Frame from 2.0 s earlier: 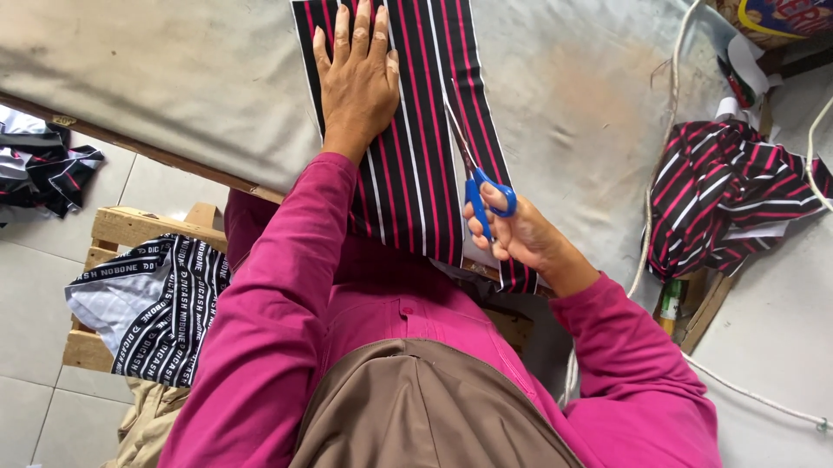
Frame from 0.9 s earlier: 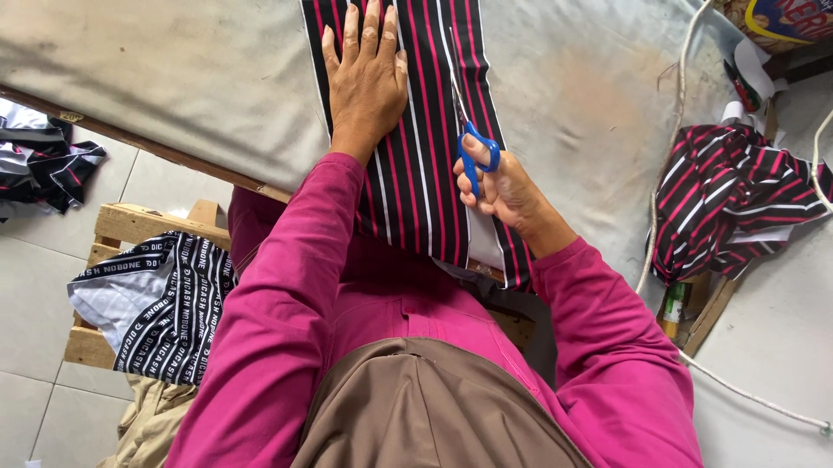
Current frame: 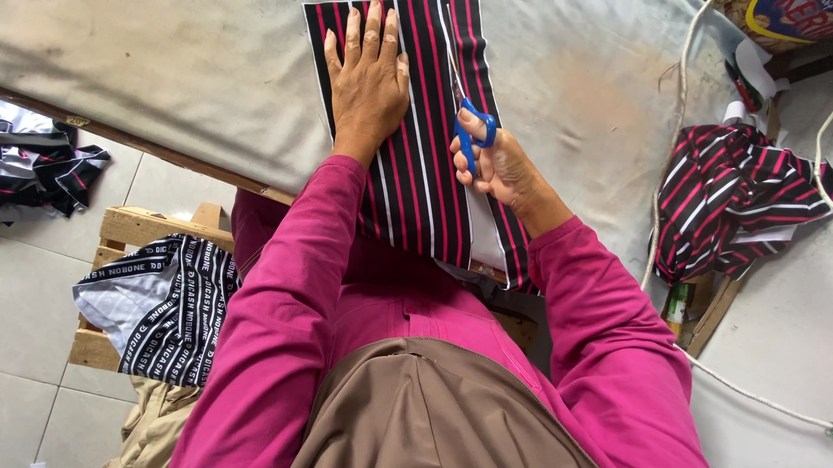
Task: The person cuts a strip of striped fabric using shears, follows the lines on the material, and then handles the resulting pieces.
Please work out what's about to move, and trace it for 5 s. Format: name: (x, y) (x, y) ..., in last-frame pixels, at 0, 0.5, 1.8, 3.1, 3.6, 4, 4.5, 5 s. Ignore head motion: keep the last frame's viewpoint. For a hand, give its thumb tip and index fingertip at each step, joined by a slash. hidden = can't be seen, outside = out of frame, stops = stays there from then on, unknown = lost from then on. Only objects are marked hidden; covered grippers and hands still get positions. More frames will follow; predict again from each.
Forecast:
blue-handled scissors: (467, 108) (464, 89) (512, 103) (578, 86) stops
wide black, pink and white striped fabric panel: (414, 130) (416, 129) (390, 123) stops
narrow striped fabric strip: (484, 97) (484, 97) (484, 97) (540, 102) (484, 100) (488, 86) outside outside
left hand: (401, 54)/(392, 11) (400, 54)/(391, 10) (505, 210)/(502, 170) (445, 142)/(450, 131) (415, 157)/(420, 146) (412, 151)/(419, 145) stops
right hand: (460, 111)/(453, 146) (455, 93)/(451, 129) (498, 104)/(502, 121) (588, 126)/(577, 107) (485, 107)/(529, 78) (504, 101)/(504, 70) outside (485, 62)/(478, 57)

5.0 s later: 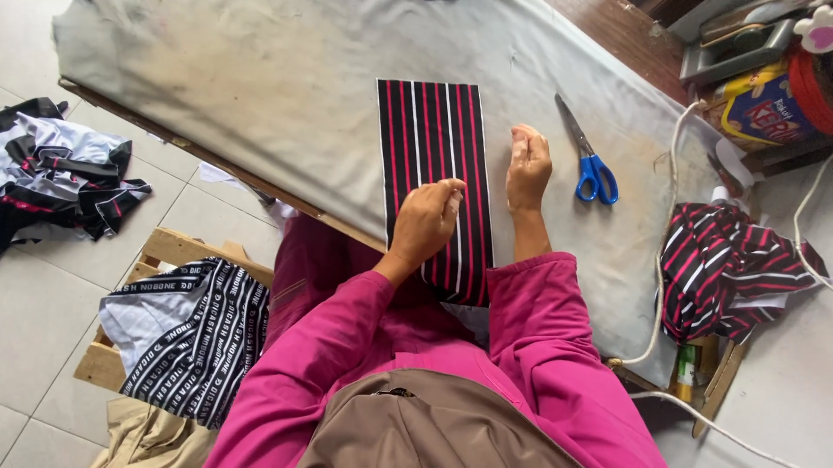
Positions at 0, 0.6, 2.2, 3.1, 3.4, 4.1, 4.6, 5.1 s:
wide black, pink and white striped fabric panel: (433, 172) (433, 172) (498, 180) (488, 158) (481, 157) (475, 153) (476, 157) (478, 164)
left hand: (457, 194)/(463, 186) (433, 191)/(439, 180) (471, 215)/(455, 200) (485, 114)/(489, 78) (483, 105)/(494, 78) (482, 94)/(492, 79) (478, 93)/(483, 82) (468, 82)/(472, 70)
right hand: (520, 134)/(514, 130) (502, 168)/(499, 164) unknown

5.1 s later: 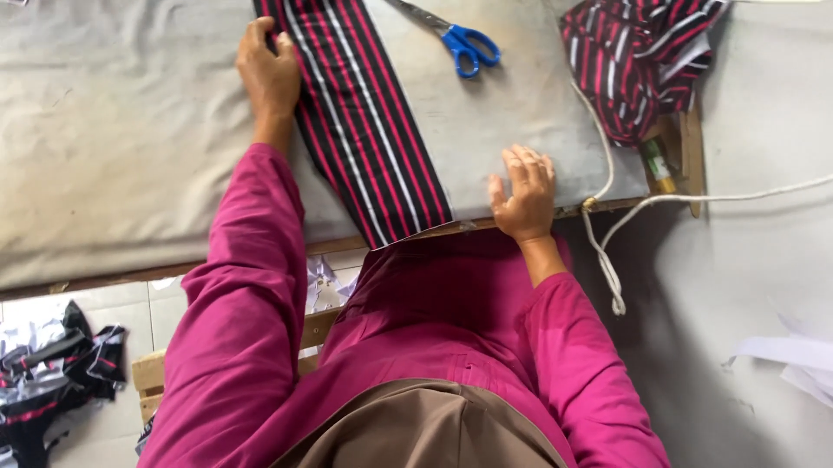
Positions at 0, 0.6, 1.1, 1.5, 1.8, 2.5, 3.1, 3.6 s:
wide black, pink and white striped fabric panel: (358, 110) (352, 113) (353, 115) (363, 132) (362, 136) (350, 115) (351, 99) (353, 112)
left hand: (279, 38)/(273, 24) (275, 35)/(268, 18) (278, 34)/(268, 16) (287, 44)/(279, 59) (279, 49)/(268, 62) (285, 36)/(287, 24) (283, 38)/(288, 27) (276, 40)/(272, 23)
right hand: (495, 177)/(502, 154) (541, 271)/(562, 256) (586, 230)/(588, 244) (586, 340)/(614, 346) (528, 444)/(543, 457) (447, 331)/(452, 352) (455, 331)/(455, 352) (457, 324)/(461, 341)

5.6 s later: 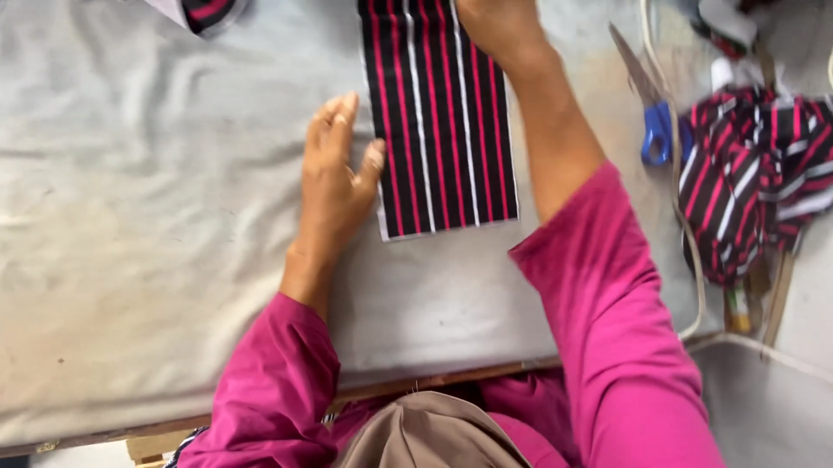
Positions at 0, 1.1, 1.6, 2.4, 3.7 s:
blue-handled scissors: (655, 110) (655, 110) (655, 110) (622, 158) (561, 395)
wide black, pink and white striped fabric panel: (440, 110) (491, 188) (524, 219) (505, 183) (517, 232)
left hand: (376, 145)/(354, 98) (451, 268)/(444, 267) (545, 224)/(540, 197) (526, 210)/(512, 158) (511, 203)/(490, 170)

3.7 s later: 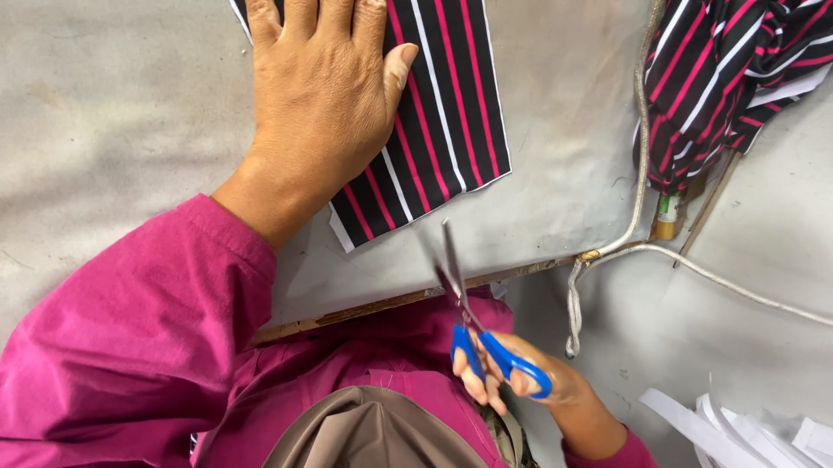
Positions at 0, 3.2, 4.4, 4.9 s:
blue-handled scissors: (469, 325) (489, 241) (480, 193) (477, 174)
wide black, pink and white striped fabric panel: (423, 104) hidden (391, 68) (388, 69)
right hand: (519, 383)/(456, 370) (479, 282)/(490, 292) (466, 237)/(467, 248) (459, 214)/(465, 231)

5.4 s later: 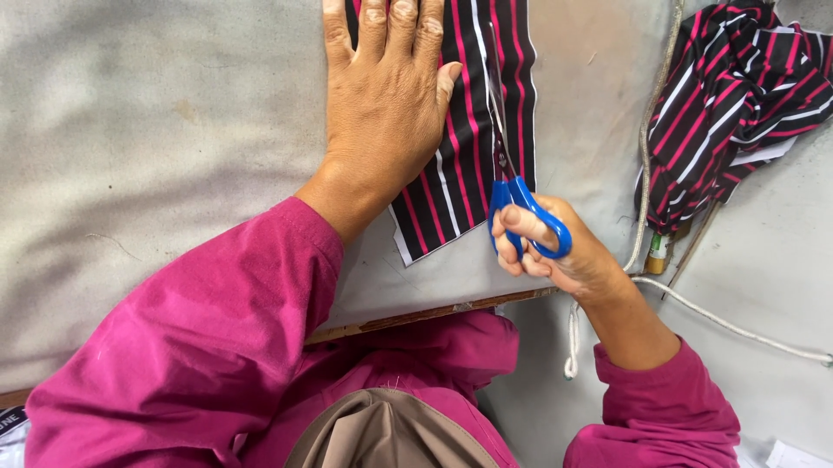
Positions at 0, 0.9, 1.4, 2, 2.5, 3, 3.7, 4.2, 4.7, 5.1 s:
blue-handled scissors: (509, 179) (506, 144) (504, 117) (501, 89) (501, 69) (579, 102) (608, 70) stops
wide black, pink and white striped fabric panel: (461, 110) (461, 109) (460, 108) (459, 106) (460, 105) (473, 92) (481, 28) (492, 70) (441, 176) (420, 189)
left hand: (460, 66)/outside (461, 67)/outside (460, 66)/outside (460, 67)/outside (459, 67)/outside (462, 64)/outside (442, 240)/(437, 233) (440, 263)/(433, 266) (451, 398)/(442, 391) (441, 418)/(433, 404)
right hand: (501, 212)/(500, 232) (494, 173)/(495, 199) (490, 139)/(488, 170) (473, 113)/(488, 149) (478, 85)/(482, 129) (585, 164)/(579, 142) (534, 191)/(536, 190) (551, 217)/(554, 218) (560, 331)/(570, 323) (537, 376)/(534, 369)

